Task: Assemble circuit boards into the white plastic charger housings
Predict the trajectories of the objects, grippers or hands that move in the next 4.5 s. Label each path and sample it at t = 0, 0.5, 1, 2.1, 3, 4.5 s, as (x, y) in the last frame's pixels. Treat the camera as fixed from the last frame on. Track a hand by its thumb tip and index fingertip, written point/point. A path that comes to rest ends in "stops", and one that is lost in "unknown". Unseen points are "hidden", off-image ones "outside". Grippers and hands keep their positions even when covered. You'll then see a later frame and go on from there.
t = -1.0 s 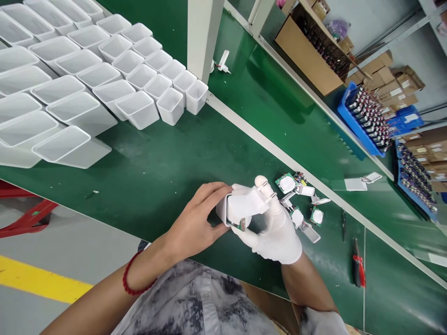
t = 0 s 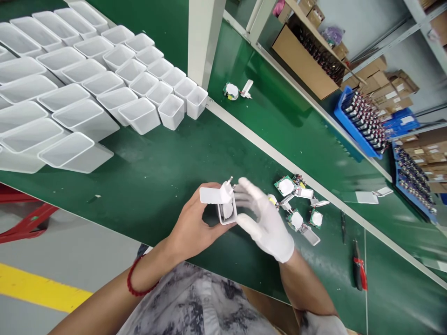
white plastic charger housing: (227, 211) (231, 211) (231, 205) (256, 208) (250, 197) (255, 186)
black tweezers: (344, 228) (344, 228) (344, 228) (344, 228) (344, 228) (376, 218)
left hand: (233, 217)/(229, 195) (234, 213)/(237, 193) (237, 210)/(235, 190) (255, 227)/(258, 201) (207, 214)/(207, 199) (280, 170)/(274, 176)
right hand: (235, 221)/(241, 178) (233, 207)/(226, 182) (237, 200)/(225, 178) (275, 196)/(256, 185) (242, 199)/(246, 181) (369, 219)/(360, 226)

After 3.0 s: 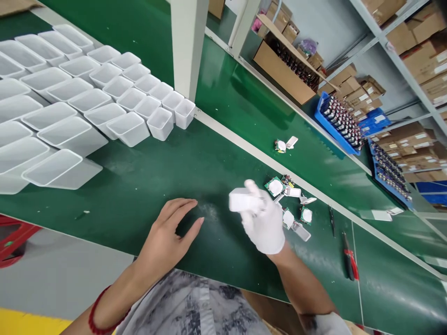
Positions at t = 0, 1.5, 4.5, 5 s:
white plastic charger housing: (242, 200) (245, 188) (349, 186) (349, 186)
black tweezers: (332, 221) (354, 209) (323, 222) (323, 222)
green circuit board with plug cap: (280, 146) (280, 146) (350, 189) (333, 203)
left hand: (200, 220)/(199, 205) (265, 172)/(260, 178) (226, 195)/(215, 190) (169, 141)/(159, 130)
right hand: (234, 202)/(237, 184) (350, 210)/(342, 217) (349, 193)/(344, 184) unknown

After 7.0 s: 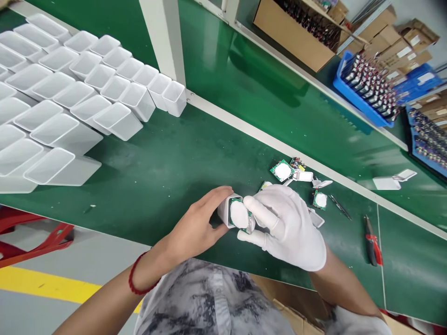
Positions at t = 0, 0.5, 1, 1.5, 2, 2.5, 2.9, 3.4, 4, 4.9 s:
white plastic charger housing: (228, 211) (230, 211) (230, 214) (231, 213) (233, 211) (235, 212) (231, 204) (235, 212) (254, 200) hidden
green circuit board with plug cap: (240, 214) (239, 214) (239, 217) (239, 216) (234, 209) (235, 210) (230, 202) (235, 206) hidden hidden
left hand: (227, 220)/(235, 194) (228, 219)/(236, 193) (229, 222)/(238, 195) (229, 221)/(238, 196) (237, 221)/(233, 192) (227, 205)/(235, 196) (223, 190)/(229, 188) (227, 199)/(232, 192) (222, 198)/(230, 194) (146, 212)/(156, 202)
right hand: (239, 232)/(244, 200) (239, 227)/(244, 209) (240, 228)/(244, 213) (238, 224)/(239, 204) (234, 219)/(231, 188) (230, 211)/(222, 191) (238, 204)/(225, 183) (234, 213)/(222, 200) (263, 189)/(250, 174) unknown

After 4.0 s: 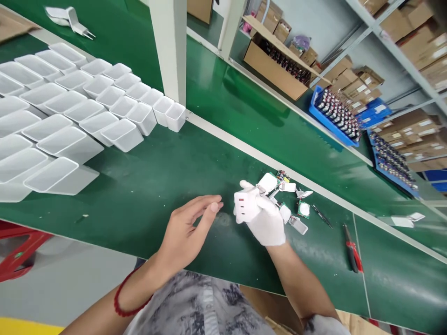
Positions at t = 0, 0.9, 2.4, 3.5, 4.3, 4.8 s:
white plastic charger housing: (245, 206) hidden (321, 163) stops
white plastic charger housing: (60, 177) (60, 177) (218, 212) stops
green circuit board with plug cap: (256, 202) (256, 202) (259, 202) hidden (237, 207) (230, 212)
left hand: (218, 205)/(224, 202) (145, 219)/(156, 210) (220, 225)/(223, 195) (229, 237)/(232, 186) (223, 228)/(209, 215) (221, 220)/(227, 198)

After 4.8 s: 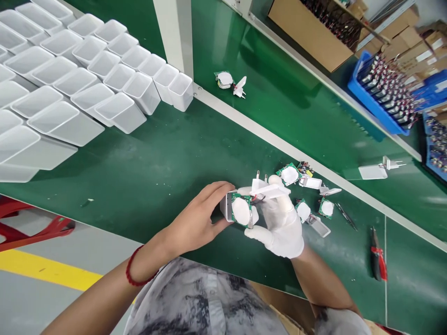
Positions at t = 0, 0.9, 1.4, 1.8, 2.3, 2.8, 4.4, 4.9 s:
white plastic charger housing: (228, 207) (231, 211) (234, 205) (245, 210) (248, 200) (253, 204) (428, 159) outside
green circuit board with plug cap: (242, 210) (241, 215) (236, 205) (248, 210) (255, 202) (264, 205) hidden hidden
green circuit board with plug cap: (224, 80) (224, 80) (224, 80) (224, 80) (224, 80) (224, 80) (224, 80) (411, 145)
left hand: (230, 216)/(238, 192) (230, 218)/(242, 193) (236, 214)/(239, 187) (242, 216)/(244, 191) (238, 208)/(239, 187) (241, 208)/(242, 186) (225, 217)/(230, 205) (184, 128)/(176, 108)
right hand: (246, 233)/(261, 183) (243, 236)/(257, 189) (241, 225)/(249, 174) (246, 206)/(231, 188) (253, 198)/(233, 181) (251, 203)/(235, 185) (365, 157)/(383, 156) (343, 152)/(348, 158)

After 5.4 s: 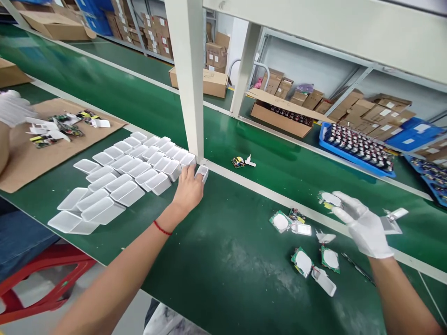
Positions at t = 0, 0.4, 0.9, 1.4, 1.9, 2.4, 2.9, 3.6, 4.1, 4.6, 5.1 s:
white plastic charger housing: (201, 174) (229, 240) (237, 247) (242, 252) (242, 251) (241, 251) (242, 251) (243, 254) (237, 257) (224, 251) (215, 255)
green circuit board with plug cap: (289, 215) (265, 226) (249, 252) (246, 257) (246, 258) (245, 258) (245, 259) (243, 262) (232, 262) (226, 252) (222, 255)
green circuit board with plug cap: (238, 162) (238, 162) (238, 162) (238, 162) (238, 162) (238, 162) (238, 162) (238, 162) (326, 204) (331, 201) (241, 224)
left hand: (202, 182)/(205, 180) (227, 252)/(226, 220) (238, 257)/(246, 232) (240, 259)/(251, 235) (241, 258)/(250, 235) (240, 258)/(249, 234) (242, 258)/(250, 234) (243, 260)/(252, 238) (242, 263)/(242, 237) (223, 240)/(230, 231) (206, 242)/(211, 221)

